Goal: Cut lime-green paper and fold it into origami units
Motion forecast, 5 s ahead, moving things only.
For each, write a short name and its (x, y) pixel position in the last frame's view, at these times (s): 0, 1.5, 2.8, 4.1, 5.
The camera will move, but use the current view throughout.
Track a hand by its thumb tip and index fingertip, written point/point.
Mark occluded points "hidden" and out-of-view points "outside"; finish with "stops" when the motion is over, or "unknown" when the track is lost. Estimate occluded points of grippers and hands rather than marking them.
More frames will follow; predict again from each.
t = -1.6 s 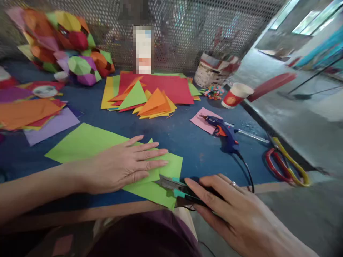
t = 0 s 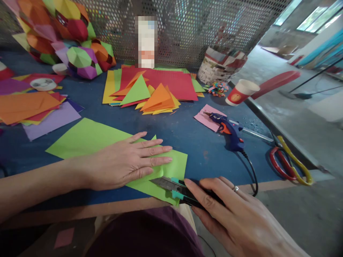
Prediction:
black and teal utility knife: (193, 194) (187, 195) (173, 196) (163, 196) (153, 211)
small lime-green paper offcut: hidden hidden (132, 184) (121, 183) (120, 184)
right hand: (204, 206)/(187, 184) (194, 202)/(178, 182) (182, 202)/(166, 183) (171, 203)/(159, 185) (167, 214)/(151, 196)

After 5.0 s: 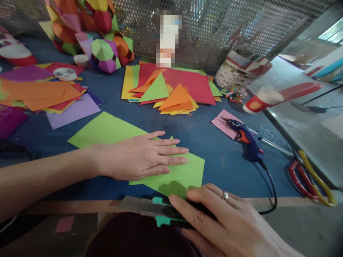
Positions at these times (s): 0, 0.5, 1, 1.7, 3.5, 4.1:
black and teal utility knife: (174, 214) (233, 150) (240, 154) stops
long lime-green paper strip: (124, 141) (124, 141) (124, 141) (124, 141) (143, 161) (144, 155)
folded lime-green paper triangle: (166, 166) (165, 161) (167, 159) (165, 96) stops
small lime-green paper offcut: (136, 181) (142, 173) (142, 173) (151, 166) (23, 71) (38, 80)
left hand: (170, 172)/(193, 166) (177, 160)/(157, 149) (172, 147)/(162, 145) (160, 160)/(161, 140) (88, 95)/(86, 96) (182, 207)/(190, 167)
right hand: (190, 220)/(171, 198) (231, 155)/(231, 141) (209, 162)/(200, 144) (204, 166)/(195, 148) (195, 169)/(194, 147) (212, 162)/(204, 138)

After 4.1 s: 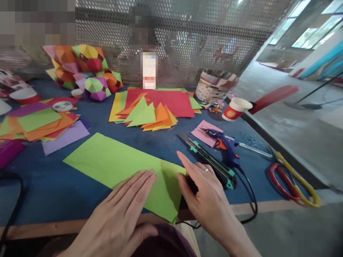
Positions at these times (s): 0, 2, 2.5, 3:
long lime-green paper strip: (126, 171) (136, 199) (108, 187) (129, 175)
right hand: (184, 172)/(176, 151) (175, 205)/(151, 178) (201, 170)/(183, 164) (168, 198)/(155, 198)

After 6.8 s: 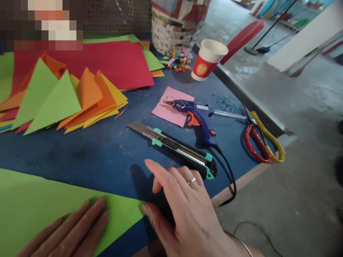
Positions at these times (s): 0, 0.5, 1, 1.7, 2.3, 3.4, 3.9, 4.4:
long lime-green paper strip: (46, 207) (20, 223) (0, 243) (24, 230) (27, 228) (15, 233) (5, 240) (21, 236)
right hand: (149, 197)/(144, 162) (162, 198)/(144, 168) outside outside/(91, 231) (122, 256)/(94, 229) outside/(113, 236) (162, 235)/(151, 207) (157, 238)/(144, 222)

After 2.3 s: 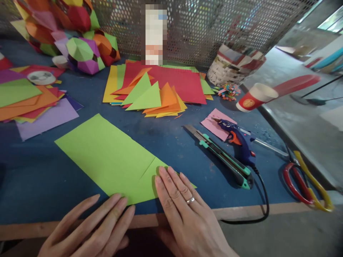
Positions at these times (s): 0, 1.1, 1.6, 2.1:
left hand: (119, 222)/(135, 215) (125, 218)/(135, 205) unknown
right hand: (164, 211)/(155, 180) (172, 221)/(165, 191) (196, 213)/(194, 186) (192, 212)/(189, 192)

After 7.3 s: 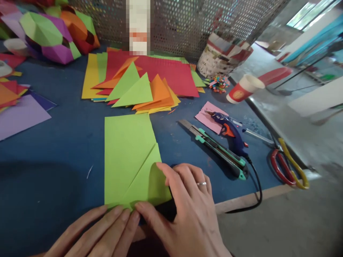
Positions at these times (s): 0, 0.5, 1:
right hand: (143, 196)/(158, 167) (172, 189)/(176, 166) (153, 224)/(130, 208)

